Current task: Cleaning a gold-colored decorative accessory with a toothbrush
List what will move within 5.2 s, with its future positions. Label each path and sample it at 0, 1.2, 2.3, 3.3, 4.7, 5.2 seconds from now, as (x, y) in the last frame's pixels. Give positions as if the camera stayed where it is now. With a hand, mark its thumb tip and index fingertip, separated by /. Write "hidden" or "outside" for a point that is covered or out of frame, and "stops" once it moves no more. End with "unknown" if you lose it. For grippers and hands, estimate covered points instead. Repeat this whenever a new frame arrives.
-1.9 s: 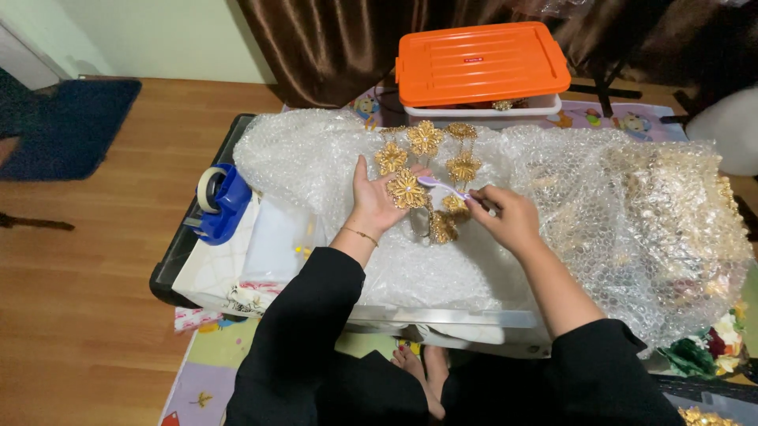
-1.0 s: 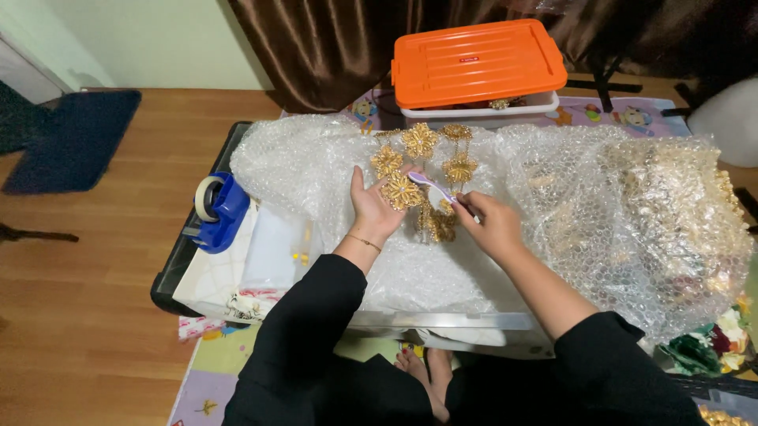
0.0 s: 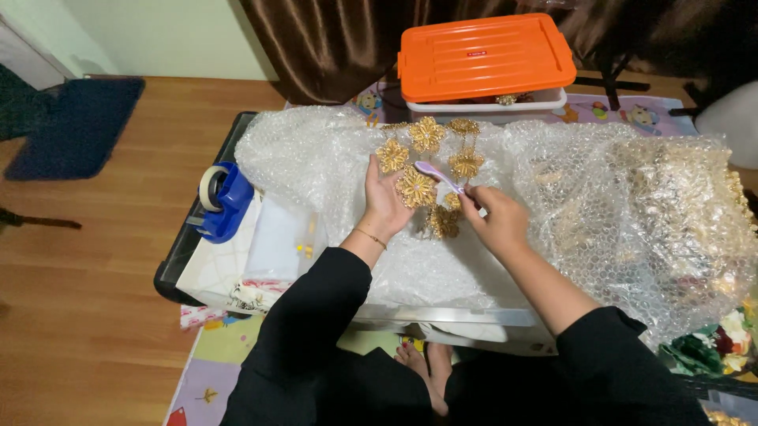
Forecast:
purple and white toothbrush: (448, 181) (439, 192) (421, 214) (477, 172) (450, 202) (468, 195)
left hand: (365, 155)/(412, 163) (383, 162)/(418, 173) (374, 157)/(404, 156) (362, 154)/(394, 149) (366, 153)/(404, 157) (374, 157)/(406, 156)
right hand: (463, 198)/(468, 196) (437, 225)/(438, 221) (427, 244)/(427, 237) (464, 202)/(463, 205) (440, 245)/(461, 230) (464, 218)/(480, 212)

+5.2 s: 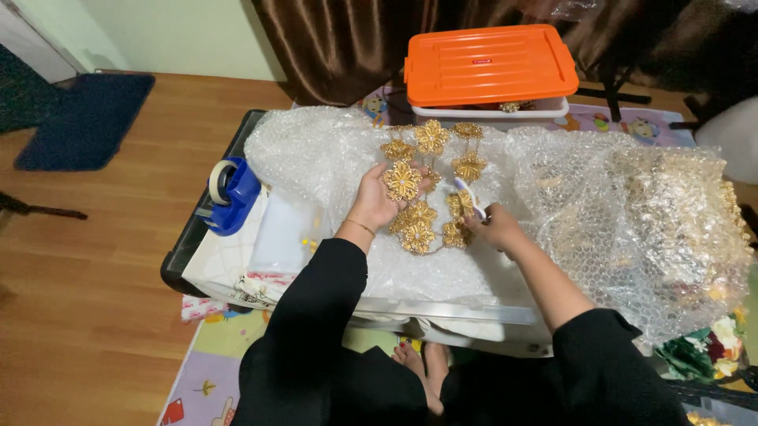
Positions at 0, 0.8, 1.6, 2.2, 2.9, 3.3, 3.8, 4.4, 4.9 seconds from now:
purple and white toothbrush: (473, 199) (429, 186) (429, 184) (425, 185) (422, 185) (416, 193) (415, 195) (415, 200) (423, 189)
left hand: (383, 158)/(414, 158) (386, 150)/(414, 160) (378, 141)/(409, 157) (372, 136)/(396, 154) (363, 138)/(403, 158) (359, 142)/(408, 160) (355, 145)/(407, 151) (359, 147)/(409, 151) (373, 146)/(409, 151)
right hand: (468, 222)/(484, 217) (455, 216)/(439, 194) (455, 210)/(440, 190) (451, 213)/(433, 188) (449, 214)/(431, 192) (449, 222)/(428, 201) (446, 222)/(426, 200) (449, 224)/(426, 205) (455, 217)/(434, 194)

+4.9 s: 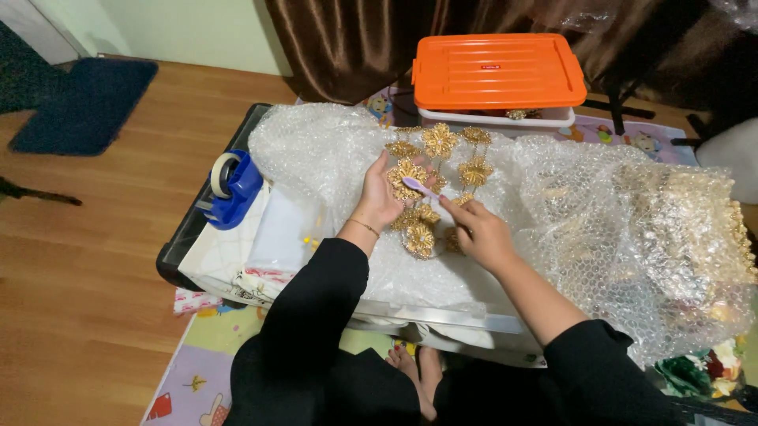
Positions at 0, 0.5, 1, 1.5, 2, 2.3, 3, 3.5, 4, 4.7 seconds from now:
purple and white toothbrush: (431, 195) (431, 191) (428, 194) (425, 194) (425, 199) (425, 199) (429, 202) (448, 198) (448, 198) (445, 192)
left hand: (382, 149)/(419, 156) (389, 151)/(420, 161) (384, 143)/(420, 164) (377, 135)/(413, 162) (369, 148)/(421, 161) (369, 150)/(421, 161) (366, 150)/(418, 158) (366, 148)/(417, 161) (371, 147)/(419, 163) (373, 147)/(421, 165)
right hand: (461, 225)/(442, 201) (458, 225)/(440, 199) (453, 225)/(436, 200) (453, 227)/(435, 201) (454, 231)/(435, 207) (455, 229)/(436, 207) (456, 223)/(441, 210) (465, 214)/(461, 207) (466, 215)/(464, 208) (460, 210)/(458, 202)

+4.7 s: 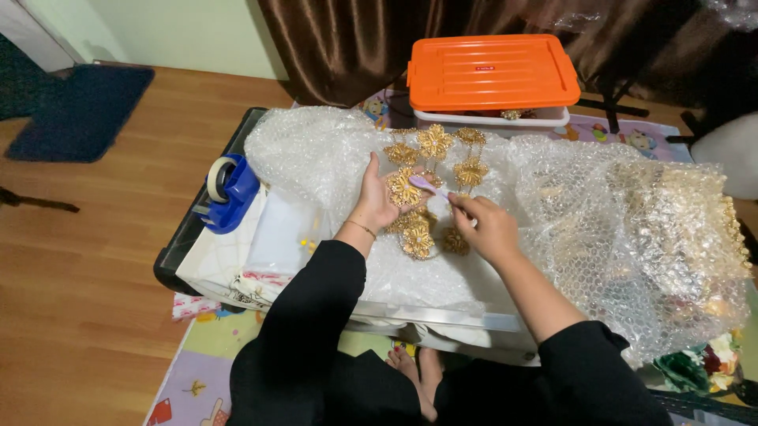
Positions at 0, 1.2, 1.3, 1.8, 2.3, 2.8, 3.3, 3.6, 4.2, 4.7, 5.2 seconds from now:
right hand: (456, 211)/(454, 203) (451, 220)/(438, 199) (455, 216)/(440, 195) (456, 220)/(442, 200) (454, 227)/(443, 210) (445, 225)/(441, 210) (444, 225)/(441, 211) (443, 225)/(440, 210) (448, 224)/(443, 204) (453, 228)/(443, 204) (456, 219)/(443, 199)

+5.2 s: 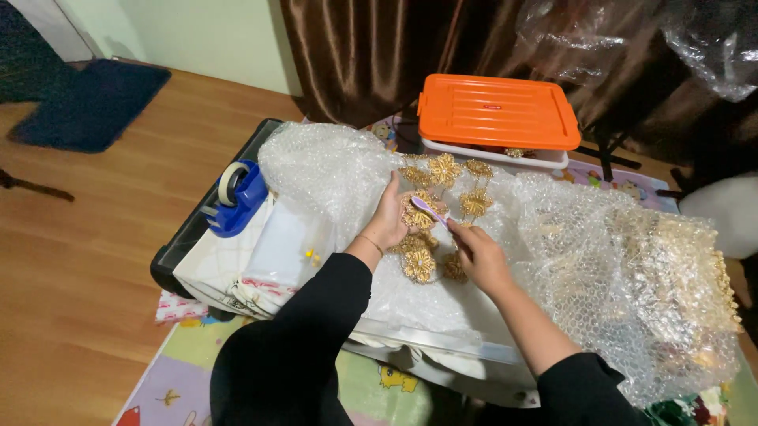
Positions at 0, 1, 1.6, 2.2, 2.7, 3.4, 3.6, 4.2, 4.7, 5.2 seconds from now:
purple and white toothbrush: (438, 218) (438, 228) (442, 225) (434, 218) (429, 232) (430, 240) (427, 235) (432, 230) (432, 227) (432, 221)
right hand: (460, 246)/(449, 225) (453, 246)/(453, 238) (455, 245)/(454, 235) (454, 247)/(445, 224) (439, 265)/(439, 252) (444, 271)/(444, 260) (443, 268)/(439, 252) (447, 264)/(444, 244) (443, 260)/(440, 243) (441, 255)/(438, 236)

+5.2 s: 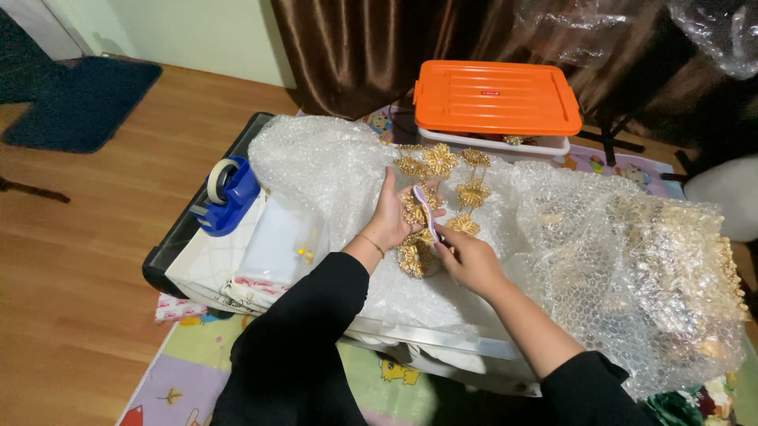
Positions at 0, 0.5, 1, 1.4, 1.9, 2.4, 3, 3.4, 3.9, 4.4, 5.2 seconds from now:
purple and white toothbrush: (429, 214) (424, 217) (428, 217) (421, 229) (421, 229) (450, 215) (449, 215) (435, 218) (460, 199) (446, 206) (452, 208)
right hand: (438, 249)/(435, 229) (439, 250)/(433, 226) (445, 248)/(438, 227) (437, 257)/(428, 235) (443, 259)/(430, 234) (478, 241)/(462, 221) (479, 234)/(462, 218) (464, 239)/(447, 223) (484, 227)/(471, 208) (470, 237)/(455, 214) (473, 239)/(461, 214)

